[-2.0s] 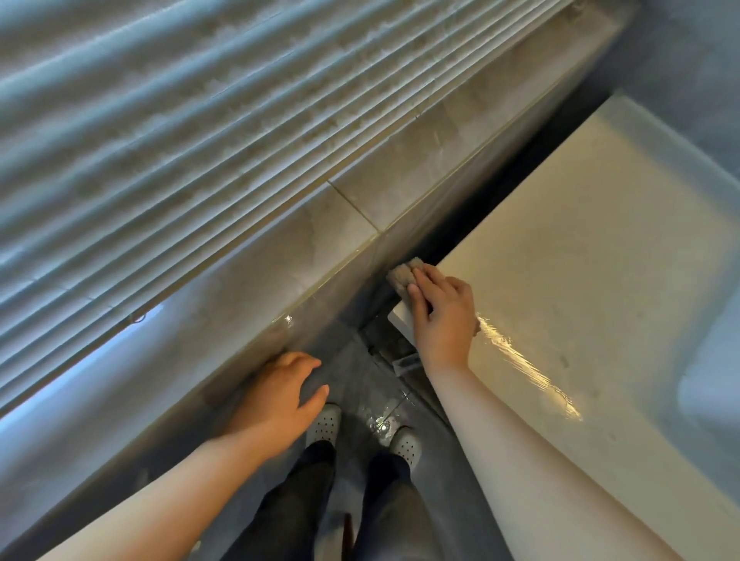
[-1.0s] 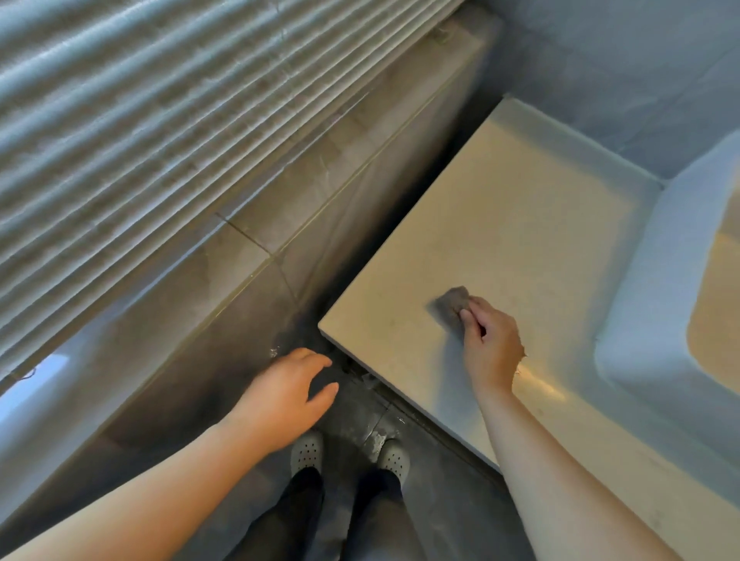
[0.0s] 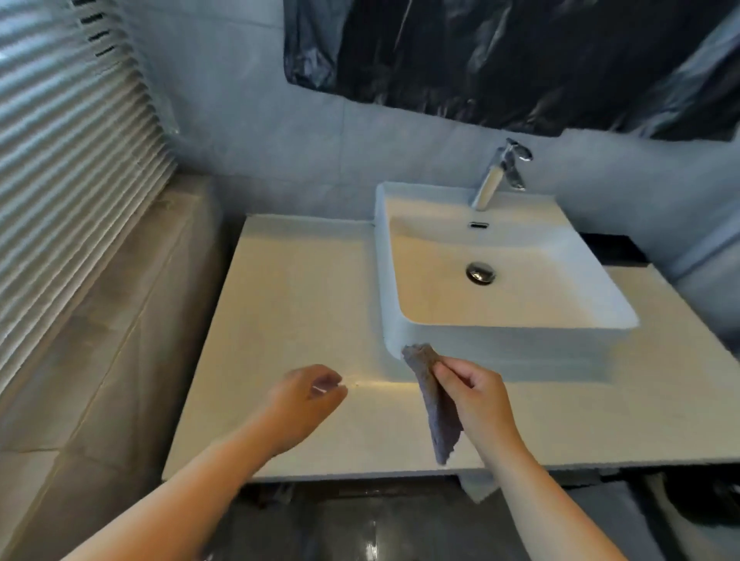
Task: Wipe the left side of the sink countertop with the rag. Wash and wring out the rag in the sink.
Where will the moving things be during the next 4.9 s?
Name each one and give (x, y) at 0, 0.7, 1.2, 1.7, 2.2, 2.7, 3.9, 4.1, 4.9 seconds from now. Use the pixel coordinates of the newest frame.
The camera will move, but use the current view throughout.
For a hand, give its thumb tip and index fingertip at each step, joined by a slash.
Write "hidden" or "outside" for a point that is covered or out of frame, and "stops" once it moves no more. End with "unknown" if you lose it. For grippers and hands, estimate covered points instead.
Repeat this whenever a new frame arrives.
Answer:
gray cleaning rag: (436, 399) (601, 249) (540, 221) (523, 226) (507, 241) (507, 236) (522, 242) (522, 244) (521, 253)
left hand: (344, 385)/(345, 378) (595, 232)/(588, 234) (534, 209)/(511, 205) (524, 213)/(514, 222) (499, 202)/(485, 218) (492, 203)/(501, 206) (509, 211)/(514, 213) (514, 216)/(519, 218) (498, 207)/(501, 215)
right hand: (437, 363)/(425, 366) (605, 220)/(589, 216) (551, 199)/(562, 203) (542, 211)/(540, 215) (528, 164)/(522, 174) (536, 181)/(531, 188) (526, 226)/(525, 226) (525, 226)/(522, 228) (540, 209)/(534, 216)

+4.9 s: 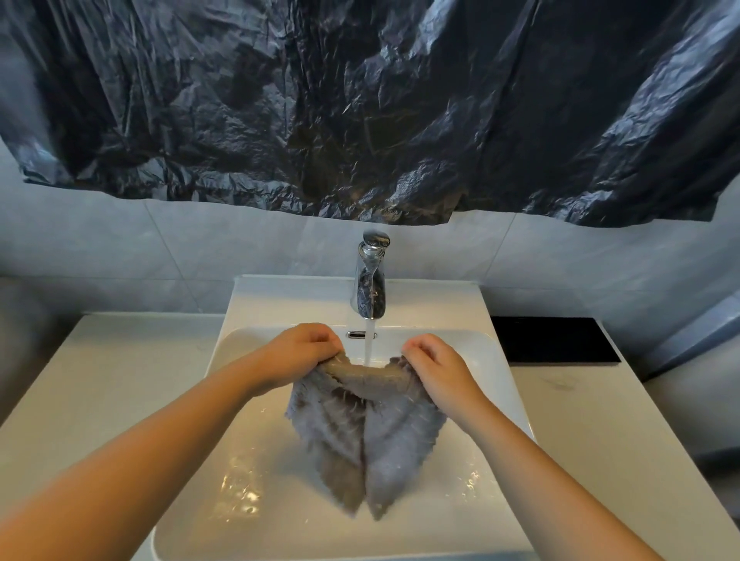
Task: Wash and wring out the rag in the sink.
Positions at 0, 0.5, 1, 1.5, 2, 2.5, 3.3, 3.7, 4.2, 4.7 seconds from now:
gray cleaning rag: (364, 422) (361, 410) (349, 388) (363, 421) (361, 393) (360, 409) (357, 380) stops
left hand: (337, 343)/(341, 356) (356, 354)/(340, 371) (339, 313)/(338, 331) (354, 341)/(381, 374) (334, 322)/(350, 339) (357, 357)/(374, 375) (351, 347)/(373, 363) (334, 333)/(340, 345) (344, 333)/(364, 353) (332, 334)/(342, 360)
right hand: (402, 345)/(397, 352) (387, 333)/(386, 350) (369, 374)/(359, 387) (365, 338)/(365, 367) (385, 364)/(375, 381) (371, 334)/(365, 361) (372, 333)/(359, 346) (390, 340)/(385, 351) (371, 344)/(362, 348) (395, 354)/(388, 354)

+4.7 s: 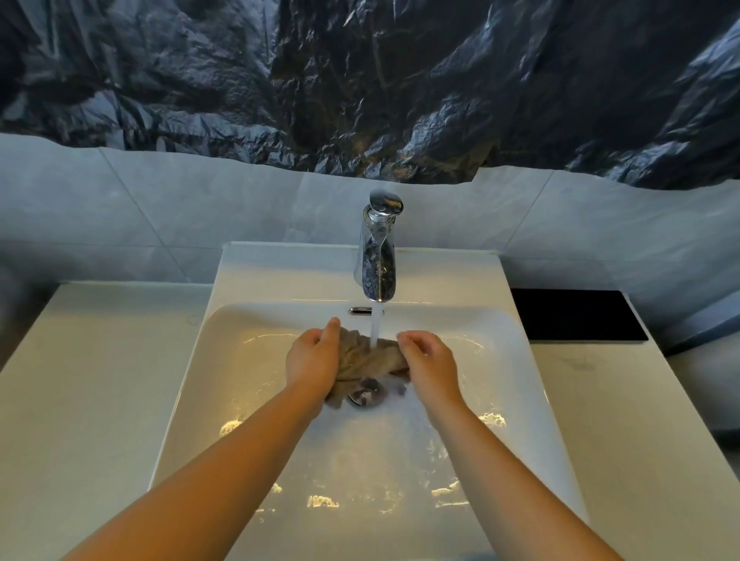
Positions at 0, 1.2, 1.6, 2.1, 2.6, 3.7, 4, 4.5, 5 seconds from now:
gray cleaning rag: (365, 363) (301, 448) (327, 459) (369, 448) (397, 383) (383, 453) (382, 453) (378, 455) (320, 452)
left hand: (333, 314)/(344, 341) (311, 380)/(310, 372) (315, 397)/(294, 373) (301, 435)/(283, 433) (302, 329)/(281, 325) (313, 398)/(317, 396) (325, 397)/(320, 396) (302, 388)/(296, 374) (227, 414)/(234, 410)
right hand: (404, 336)/(396, 335) (360, 383)/(350, 346) (396, 388)/(399, 406) (446, 368)/(448, 375) (519, 320)/(521, 324) (448, 408)/(447, 420) (443, 419)/(446, 409) (450, 433)/(449, 434) (317, 409)/(318, 385)

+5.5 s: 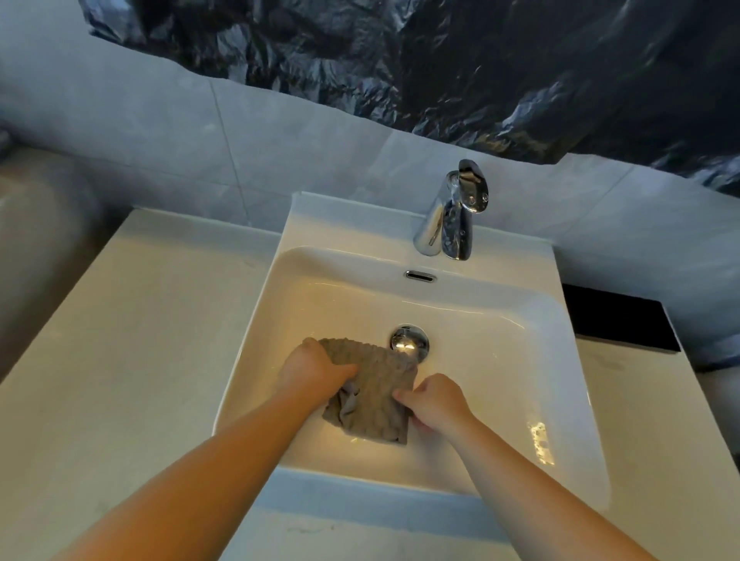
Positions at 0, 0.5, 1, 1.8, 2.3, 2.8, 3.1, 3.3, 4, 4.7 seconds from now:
gray cleaning rag: (369, 390) (378, 389) (405, 381) (468, 356) (495, 353) (485, 365) (480, 362) (485, 362) (498, 372) (498, 363)
left hand: (351, 362)/(327, 370) (362, 400)/(366, 359) (385, 386)/(376, 382) (474, 389)/(443, 360) (505, 365)/(506, 360) (501, 402)/(474, 375) (491, 382)/(469, 357) (490, 380)/(474, 360) (525, 379)/(498, 401) (509, 397)/(471, 373)
right hand: (394, 391)/(410, 412) (407, 371)/(404, 350) (444, 364)/(452, 352) (488, 311)/(484, 342) (566, 350)/(552, 302) (509, 324)/(496, 360) (487, 327)/(484, 359) (485, 336)/(487, 358) (551, 349)/(514, 325) (513, 312)/(492, 358)

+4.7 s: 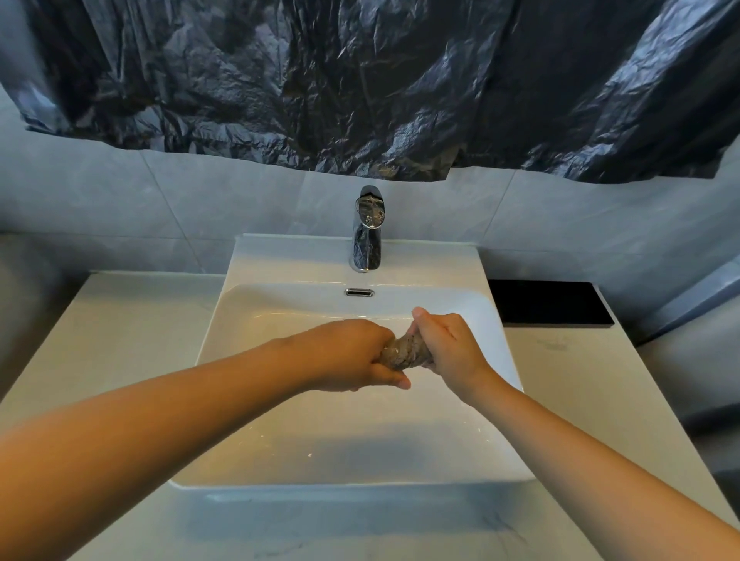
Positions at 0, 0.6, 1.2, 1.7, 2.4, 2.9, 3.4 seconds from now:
gray cleaning rag: (405, 352) (395, 336) (396, 349) (359, 380) (419, 387) (597, 373) (606, 340)
left hand: (414, 379)/(385, 366) (408, 348)/(392, 330) (393, 333)/(392, 373) (355, 393)/(342, 381) (409, 376)/(380, 401) (605, 353)/(602, 356) (609, 326)/(573, 339)
right hand: (414, 306)/(404, 349) (409, 300)/(409, 307) (432, 310)/(414, 291) (367, 349)/(375, 386) (453, 368)/(444, 362) (615, 363)/(592, 375) (632, 333)/(635, 317)

